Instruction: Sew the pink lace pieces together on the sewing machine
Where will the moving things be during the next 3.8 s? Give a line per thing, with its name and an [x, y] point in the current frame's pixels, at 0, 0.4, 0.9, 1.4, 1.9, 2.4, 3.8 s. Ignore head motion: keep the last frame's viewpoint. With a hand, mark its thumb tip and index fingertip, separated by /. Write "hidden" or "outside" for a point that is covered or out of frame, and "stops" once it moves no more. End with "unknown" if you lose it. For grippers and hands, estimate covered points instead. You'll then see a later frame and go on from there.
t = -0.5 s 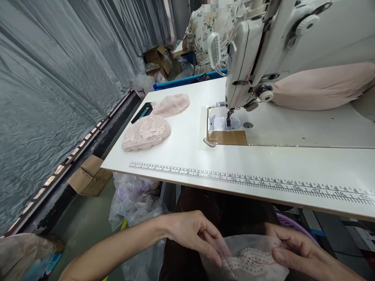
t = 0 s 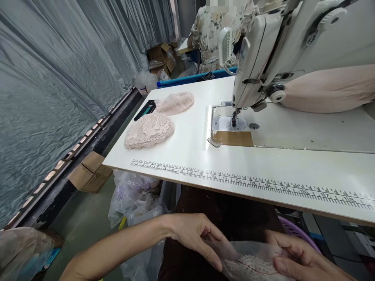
pink lace cup with sheer mesh lining: [253, 264] [247, 268] [248, 266] [246, 263] [241, 258] [243, 259] [246, 266]
left hand: [225, 278]/[241, 261] [239, 276]/[242, 269] [235, 274]/[241, 264] [242, 265]/[242, 257] [237, 254]/[237, 251] [231, 255]/[234, 254] [242, 271]/[238, 262]
right hand: [272, 255]/[284, 267] [273, 264]/[286, 273] [264, 268]/[268, 277] [265, 260]/[266, 272] [260, 259]/[266, 268] [259, 255]/[266, 269] [260, 264]/[269, 279]

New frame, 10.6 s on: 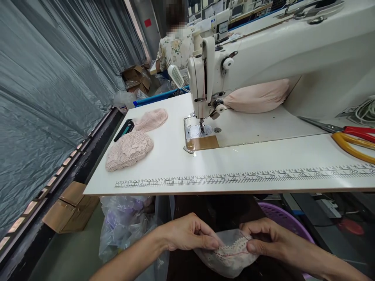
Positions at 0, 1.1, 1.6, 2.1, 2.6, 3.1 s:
pink lace cup with sheer mesh lining: [229, 253] [227, 255] [223, 252] [222, 249] [216, 224] [246, 193]
left hand: [221, 247]/[228, 248] [219, 241]/[228, 250] [224, 247]/[224, 248] [229, 248]/[218, 247] [206, 201]/[192, 219] [168, 136]/[165, 129]
right hand: [244, 246]/[253, 257] [235, 240]/[247, 253] [237, 245]/[233, 234] [236, 231]/[243, 243] [246, 217]/[245, 224] [256, 169]/[253, 183]

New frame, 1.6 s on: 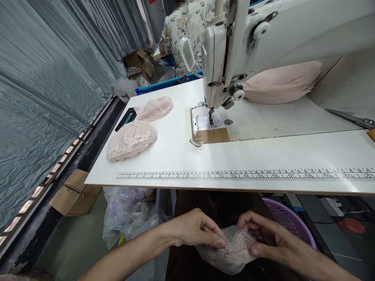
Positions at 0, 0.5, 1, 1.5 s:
pink lace cup with sheer mesh lining: [230, 250] [228, 247] [225, 223] [268, 195]
left hand: [232, 248]/[229, 246] [237, 248]/[224, 244] [216, 199]/[198, 216] [175, 124]/[172, 117]
right hand: [245, 245]/[239, 231] [244, 229]/[250, 242] [259, 217]/[255, 223] [287, 168]/[275, 182]

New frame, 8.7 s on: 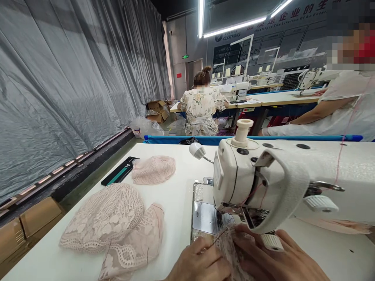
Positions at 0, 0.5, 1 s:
pink lace cup with sheer mesh lining: [231, 250] [231, 250] [233, 273]
left hand: [230, 265]/[227, 275] [232, 263]/[232, 270] [223, 267]/[220, 263]

